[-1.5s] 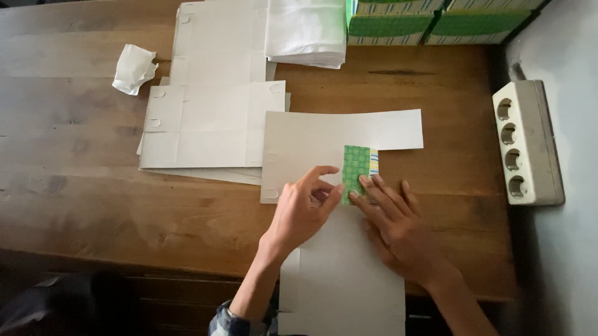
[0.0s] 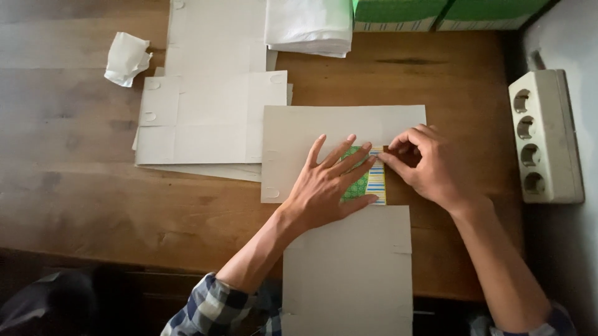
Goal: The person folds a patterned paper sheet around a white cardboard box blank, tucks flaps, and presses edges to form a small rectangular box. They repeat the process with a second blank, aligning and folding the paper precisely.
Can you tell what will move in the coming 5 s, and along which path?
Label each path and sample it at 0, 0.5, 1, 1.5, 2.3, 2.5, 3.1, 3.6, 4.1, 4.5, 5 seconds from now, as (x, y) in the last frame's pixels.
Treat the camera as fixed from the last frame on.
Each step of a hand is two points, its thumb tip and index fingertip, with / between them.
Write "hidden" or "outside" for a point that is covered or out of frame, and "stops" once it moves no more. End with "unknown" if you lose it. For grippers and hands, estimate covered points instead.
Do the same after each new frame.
green patterned cardboard box blank: (343, 215) (341, 216) (341, 217) (340, 215) (340, 215) (341, 215) (342, 215) (341, 216) (341, 219) (364, 214) (376, 211)
left hand: (373, 201)/(376, 159) (374, 201)/(375, 162) (375, 199)/(374, 161) (373, 202)/(372, 160) (368, 207)/(369, 164) (366, 208)/(369, 165) (368, 207)/(366, 165) (364, 213)/(361, 169) (291, 208)/(258, 187) (328, 216)/(321, 173) (360, 233)/(358, 175)
right hand: (379, 156)/(392, 151) (381, 178)/(388, 147) (381, 201)/(385, 153) (379, 162)/(389, 146) (379, 187)/(386, 143) (379, 198)/(385, 144) (376, 176)/(385, 142) (375, 173)/(382, 151) (341, 183)/(353, 174) (354, 192)/(334, 161) (384, 165)/(372, 140)

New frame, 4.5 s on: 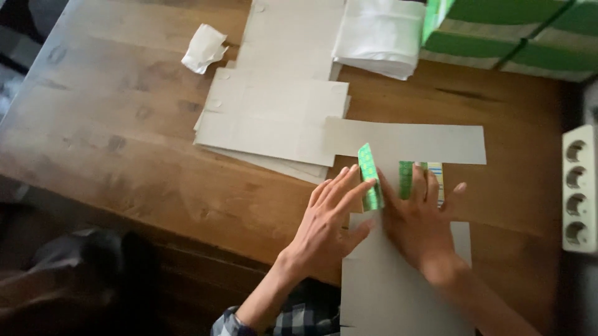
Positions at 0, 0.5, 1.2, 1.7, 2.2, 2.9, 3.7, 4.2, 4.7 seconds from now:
green patterned cardboard box blank: (404, 229) (417, 228) stops
left hand: (371, 223)/(374, 182) (401, 244)/(406, 190) (383, 223)/(397, 184) (372, 168)/(378, 131) (384, 177)/(383, 130) (379, 208)/(385, 146) (379, 160)/(381, 147) (377, 181)/(380, 145) (377, 214)/(386, 143)
right hand: (393, 207)/(379, 174) (431, 186)/(422, 161) (403, 191)/(406, 159) (402, 188)/(404, 157) (401, 187)/(404, 156) (402, 187)/(404, 157) (401, 187)/(404, 157) (400, 186)/(403, 156) (399, 187)/(416, 155)

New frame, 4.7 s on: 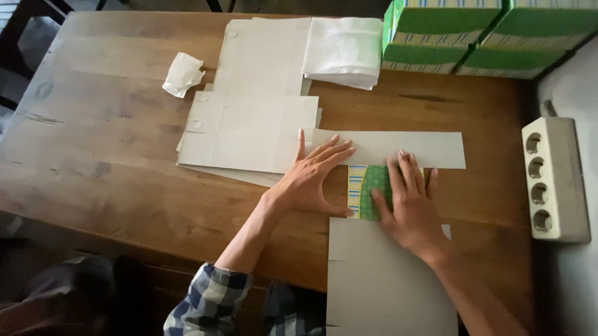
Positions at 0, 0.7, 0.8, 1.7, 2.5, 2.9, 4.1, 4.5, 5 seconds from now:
green patterned cardboard box blank: (388, 227) (382, 243) (381, 242) (402, 236) (362, 232) (367, 237) (361, 239) stops
left hand: (352, 218)/(354, 151) (351, 209)/(352, 142) (348, 202)/(349, 145) (284, 160)/(352, 142) (320, 210)/(331, 193) (313, 212)/(302, 197) (390, 252)/(401, 206) (389, 253)/(396, 205) (389, 252)/(404, 210)
right hand: (372, 191)/(386, 160) (376, 188)/(374, 174) (363, 191)/(374, 167) (438, 180)/(432, 146) (432, 190)/(421, 184) (438, 193)/(436, 189) (442, 196)/(431, 186) (435, 199)/(417, 186) (435, 200)/(425, 185)

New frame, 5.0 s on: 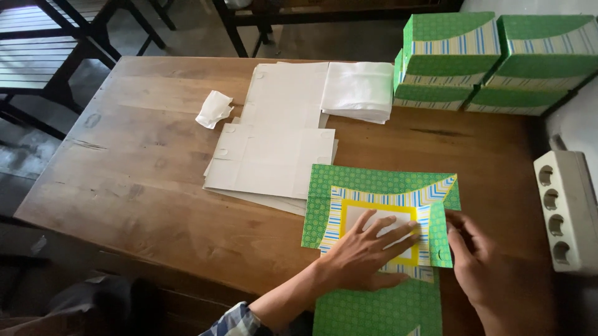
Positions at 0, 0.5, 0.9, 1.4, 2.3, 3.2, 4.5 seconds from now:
left hand: (407, 279)/(419, 236) (407, 281)/(419, 235) (406, 282)/(408, 238) (376, 248)/(383, 242) (398, 259)/(400, 209) (399, 250)/(399, 215) (315, 324)/(308, 331)
right hand: (450, 228)/(440, 213) (434, 231)/(423, 216) (417, 236)/(414, 216) (414, 244)/(402, 220) (406, 217)/(400, 196) (402, 228)/(401, 192) (409, 259)/(403, 194)

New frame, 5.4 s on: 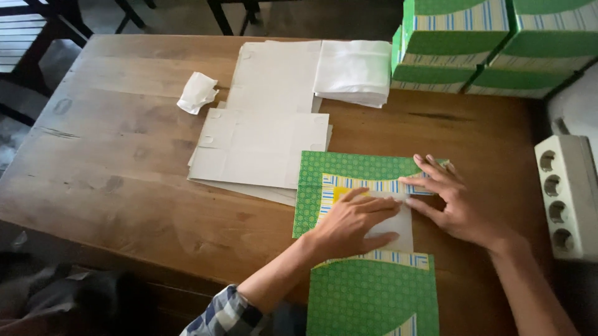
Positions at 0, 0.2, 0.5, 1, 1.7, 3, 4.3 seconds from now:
left hand: (399, 239)/(404, 208) (397, 238)/(399, 212) (397, 237)/(398, 211) (396, 237)/(398, 211) (397, 238)/(397, 212) (342, 250)/(324, 206) (340, 213)/(340, 183)
right hand: (411, 205)/(399, 182) (404, 201)/(400, 181) (400, 223)/(400, 181) (402, 253)/(403, 181) (403, 211)/(401, 182) (379, 238)/(336, 216) (362, 221)/(353, 198)

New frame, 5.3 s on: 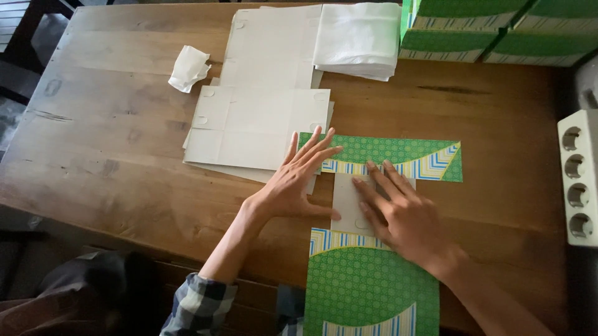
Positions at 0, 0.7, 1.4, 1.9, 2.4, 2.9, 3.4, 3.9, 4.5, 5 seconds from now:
green patterned cardboard box blank: (374, 240) (374, 241) (373, 241) (380, 247) (390, 241) (379, 179) (463, 230) (389, 242) (382, 243) (391, 250)
left hand: (340, 220)/(343, 148) (342, 212)/(340, 151) (346, 194)/(333, 140) (357, 253)/(328, 184) (337, 220)/(338, 226) (315, 168)/(318, 177) (331, 280)/(375, 274) (381, 303)/(382, 282) (386, 320)/(398, 312) (423, 318)/(435, 231)
right hand: (361, 207)/(354, 177) (360, 206)/(353, 177) (361, 205)/(354, 181) (383, 199)/(372, 170) (383, 206)/(403, 155) (494, 167)/(471, 140) (540, 141)/(515, 126) (468, 191)/(440, 189) (445, 182)/(430, 172) (450, 188)/(450, 158)

